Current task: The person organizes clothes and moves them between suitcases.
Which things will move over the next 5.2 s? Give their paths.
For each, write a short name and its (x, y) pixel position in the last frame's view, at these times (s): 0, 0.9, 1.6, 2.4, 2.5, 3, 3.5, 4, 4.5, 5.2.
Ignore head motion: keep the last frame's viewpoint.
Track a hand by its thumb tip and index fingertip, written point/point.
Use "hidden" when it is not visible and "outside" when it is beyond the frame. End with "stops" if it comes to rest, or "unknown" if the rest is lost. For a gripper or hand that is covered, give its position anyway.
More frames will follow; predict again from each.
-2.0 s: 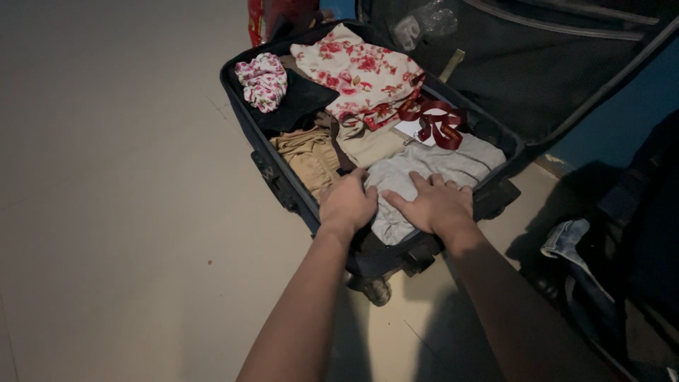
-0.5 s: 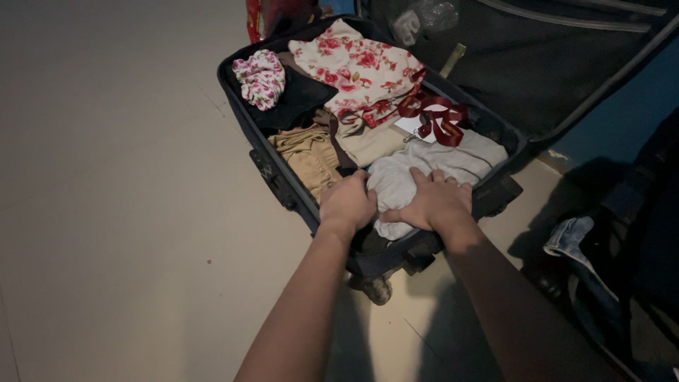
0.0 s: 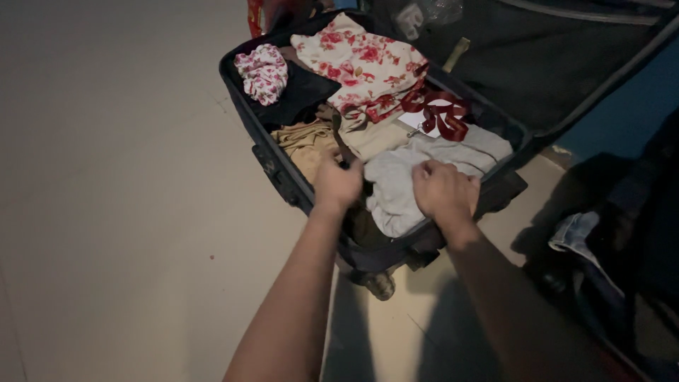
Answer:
light gray garment: (433, 173) (438, 167) (395, 167) stops
left hand: (356, 154)/(341, 148) (397, 222)/(371, 182) (494, 155)/(468, 160) (678, 237)/(596, 199) (676, 259)/(595, 190) (621, 244)/(580, 193) (607, 245)/(577, 202) (601, 238)/(570, 198) (597, 236)/(568, 196) (677, 278)/(594, 224)
right hand: (419, 162)/(424, 167) (421, 165)/(424, 172) (499, 218)/(499, 188) (638, 326)/outside (642, 322)/outside (621, 313)/(670, 229) (601, 283)/(673, 214) (626, 325)/(650, 242) (625, 317)/outside (678, 277)/outside

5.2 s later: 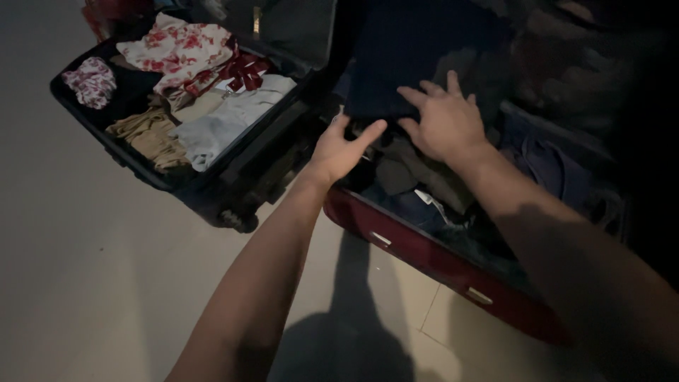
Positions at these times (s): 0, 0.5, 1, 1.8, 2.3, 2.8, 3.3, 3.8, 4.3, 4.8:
folded navy garment: (416, 55) (419, 59) (418, 51) (426, 56) (421, 58) (424, 60) (426, 54) (420, 56) (429, 53) (395, 70)
left hand: (380, 127)/(356, 114) (380, 111)/(353, 97) (388, 98)/(374, 93) (378, 123)/(372, 125) (385, 108)/(382, 122) (387, 111)/(378, 118) (366, 100)/(369, 114) (347, 83)/(360, 94) (328, 69)/(339, 81) (257, 130)/(251, 123)
right hand: (402, 131)/(402, 89) (400, 151)/(428, 75) (426, 113)/(437, 75) (410, 150)/(427, 92) (412, 157)/(425, 91) (420, 163)/(423, 93) (412, 136)/(428, 90) (402, 164)/(424, 82) (394, 127)/(422, 70) (289, 149)/(284, 111)

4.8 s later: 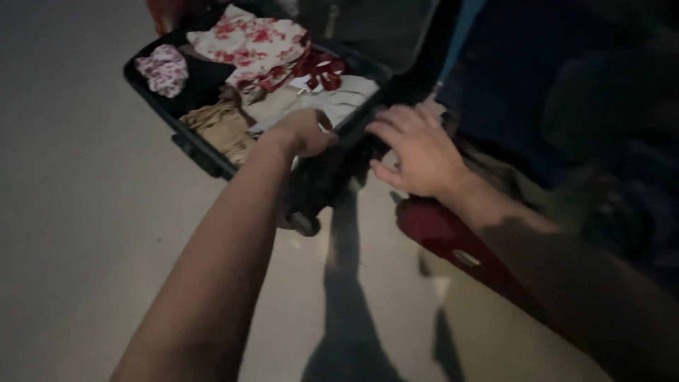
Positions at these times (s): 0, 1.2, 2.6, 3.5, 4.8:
light gray garment: (316, 108) (331, 114) (332, 122) stops
left hand: (333, 135)/(326, 127) (323, 127)/(315, 122) (283, 121)/(288, 128) (268, 109)/(282, 132) (277, 122)/(286, 125)
right hand: (376, 162)/(376, 121) (322, 128)/(324, 124) (321, 115)/(330, 122) (323, 122)/(333, 126) (324, 123)/(332, 128)

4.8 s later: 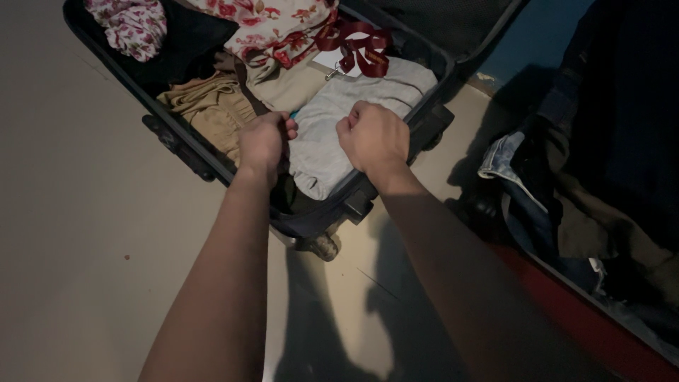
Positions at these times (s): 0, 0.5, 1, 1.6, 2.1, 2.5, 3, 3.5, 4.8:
left hand: (278, 113)/(289, 118) (279, 114)/(289, 117) (284, 116)/(290, 117) (289, 119)/(289, 120) (290, 104)/(285, 123) (289, 105)/(292, 120) (310, 130)/(303, 131) (331, 151)/(302, 134) (309, 170)/(259, 143)
right hand: (346, 120)/(355, 127) (346, 121)/(356, 127) (345, 121)/(356, 127) (351, 122)/(355, 118) (351, 120)/(356, 112) (347, 119)/(358, 113) (333, 113)/(352, 117) (313, 119)/(333, 115) (323, 142)/(318, 105)

